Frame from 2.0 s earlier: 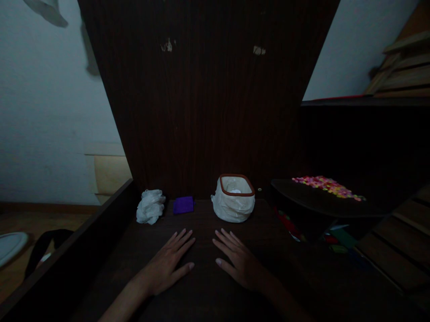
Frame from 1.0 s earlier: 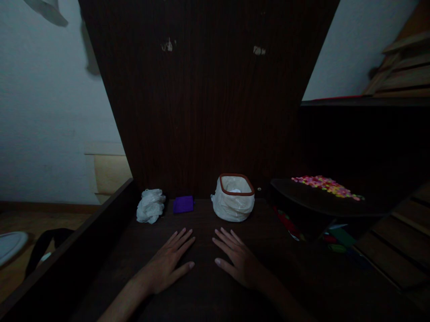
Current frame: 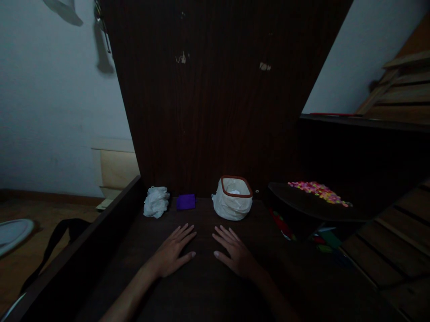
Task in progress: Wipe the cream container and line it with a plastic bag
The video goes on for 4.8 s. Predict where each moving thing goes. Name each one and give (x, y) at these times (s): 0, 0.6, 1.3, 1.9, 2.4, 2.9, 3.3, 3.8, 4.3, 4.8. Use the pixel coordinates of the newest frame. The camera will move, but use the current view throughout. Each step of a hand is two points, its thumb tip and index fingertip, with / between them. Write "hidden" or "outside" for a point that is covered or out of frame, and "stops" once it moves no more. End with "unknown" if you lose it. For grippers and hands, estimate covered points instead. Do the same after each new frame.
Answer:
cream plastic container: (234, 200) (234, 200) (234, 200) (234, 200) (234, 200) (231, 199) (230, 199) (227, 209) (207, 239) (204, 244)
brown rim ring: (236, 187) (236, 187) (236, 187) (236, 187) (235, 186) (236, 187) (236, 187) (232, 193) (213, 226) (211, 220)
white plastic bag with paper scraps: (232, 200) (232, 200) (232, 200) (232, 200) (232, 200) (229, 200) (229, 201) (226, 211) (208, 239) (206, 247)
left hand: (194, 255)/(199, 234) (193, 253)/(197, 233) (193, 252)/(197, 233) (193, 252)/(197, 234) (192, 253)/(197, 234) (192, 252)/(197, 234) (193, 251)/(197, 233) (193, 249)/(194, 225) (216, 259)/(192, 207) (210, 258)/(193, 212)
right hand: (215, 254)/(210, 236) (214, 254)/(210, 235) (214, 255)/(210, 236) (235, 200)/(229, 197) (232, 197)/(226, 195) (232, 196)/(226, 197) (232, 196)/(227, 198) (230, 205)/(224, 206) (209, 249)/(200, 253) (207, 233)/(201, 239)

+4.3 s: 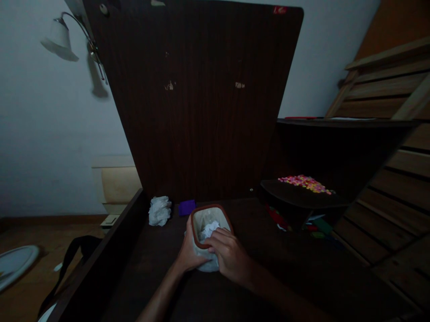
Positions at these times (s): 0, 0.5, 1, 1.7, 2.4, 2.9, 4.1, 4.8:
brown rim ring: (212, 225) (208, 220) (231, 187) (251, 232) stops
white plastic bag with paper scraps: (209, 238) (209, 246) (211, 244) (207, 243) (205, 247) (202, 246) (203, 239) (202, 214)
left hand: (218, 255)/(193, 212) (213, 255)/(194, 216) (213, 261)/(194, 215) (205, 262)/(185, 213) (184, 273)/(173, 252) (179, 265)/(183, 256) (179, 267)/(156, 235) (176, 209)/(164, 197)
right hand: (211, 246)/(203, 250) (207, 231)/(202, 237) (233, 201)/(226, 201) (254, 248)/(246, 249) (229, 270)/(224, 260) (232, 255)/(228, 249) (244, 243)/(249, 224) (222, 206)/(222, 194)

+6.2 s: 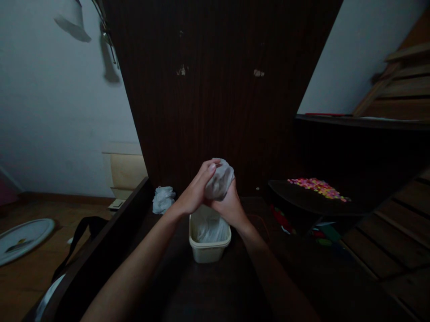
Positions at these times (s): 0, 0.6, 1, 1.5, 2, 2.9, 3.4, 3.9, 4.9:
white plastic bag with paper scraps: (215, 201) (227, 204) (227, 206) (233, 204) (243, 205) (221, 203) (232, 198) (237, 198) (240, 203)
left hand: (213, 165)/(221, 162) (230, 212)/(217, 189) (234, 184)/(231, 189) (235, 194)/(221, 180) (252, 231)/(237, 181) (223, 192)/(205, 182) (235, 213)/(216, 172) (238, 215)/(231, 175) (227, 216)/(229, 219)
right hand: (202, 198)/(219, 169) (246, 180)/(244, 181) (238, 207)/(242, 183) (270, 191)/(257, 193) (271, 191)/(245, 186) (233, 199)/(225, 196) (231, 197)/(230, 190) (232, 190)/(231, 182) (284, 188)/(310, 180)

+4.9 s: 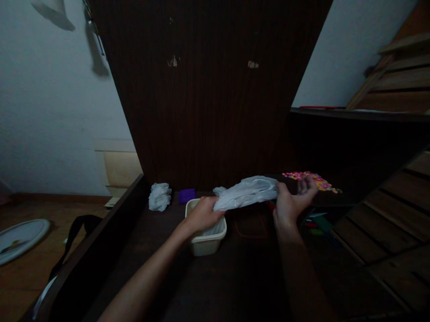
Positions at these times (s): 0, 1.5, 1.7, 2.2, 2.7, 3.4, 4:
white plastic bag with paper scraps: (235, 197) (229, 206) (227, 209) (228, 206) (231, 202) (227, 204) (218, 209)
left hand: (222, 210)/(225, 213) (223, 211)/(223, 217) (224, 209)/(229, 208) (234, 203)/(233, 207) (230, 204)/(227, 215) (226, 203)/(223, 210) (225, 196)/(223, 203)
right hand: (278, 181)/(302, 173) (249, 202)/(238, 183) (234, 210)/(217, 186) (232, 200)/(227, 200) (249, 194)/(242, 195) (250, 201)/(249, 201) (229, 203)/(220, 195)

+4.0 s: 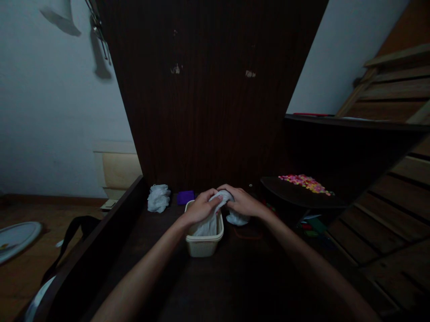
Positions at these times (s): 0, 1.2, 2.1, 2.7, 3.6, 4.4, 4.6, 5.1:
white plastic bag with paper scraps: (216, 210) (220, 223) (217, 224) (212, 222) (206, 209) (210, 214) stops
left hand: (224, 197)/(221, 204) (236, 229)/(234, 218) unknown
right hand: (227, 204)/(218, 196) (208, 203)/(209, 207) (209, 206)/(214, 201) (221, 221)/(215, 202) (210, 216)/(210, 200) (213, 214)/(217, 199) (215, 215)/(216, 202) (212, 223)/(214, 207)

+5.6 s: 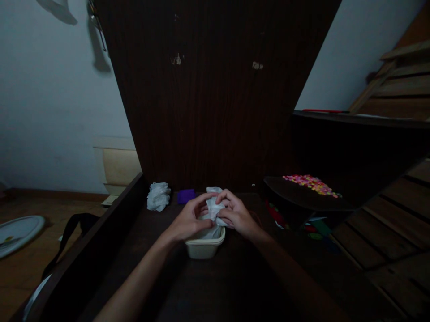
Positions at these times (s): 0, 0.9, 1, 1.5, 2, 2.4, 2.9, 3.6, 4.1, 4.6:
left hand: (218, 224)/(221, 197) (213, 215)/(220, 210) (212, 211)/(216, 205) (213, 212)/(213, 199) (208, 206)/(210, 203) (212, 208)/(218, 210) (215, 211)/(217, 218) (212, 206)/(207, 194) (210, 206)/(215, 203) (216, 216)/(212, 214)
right hand: (216, 215)/(218, 204) (218, 210)/(217, 201) (219, 211)/(219, 200) (220, 208)/(216, 198) (219, 208)/(217, 213) (218, 205)/(217, 205) (217, 205)/(218, 202) (217, 205)/(220, 204) (213, 209)/(209, 207) (221, 198)/(222, 196)

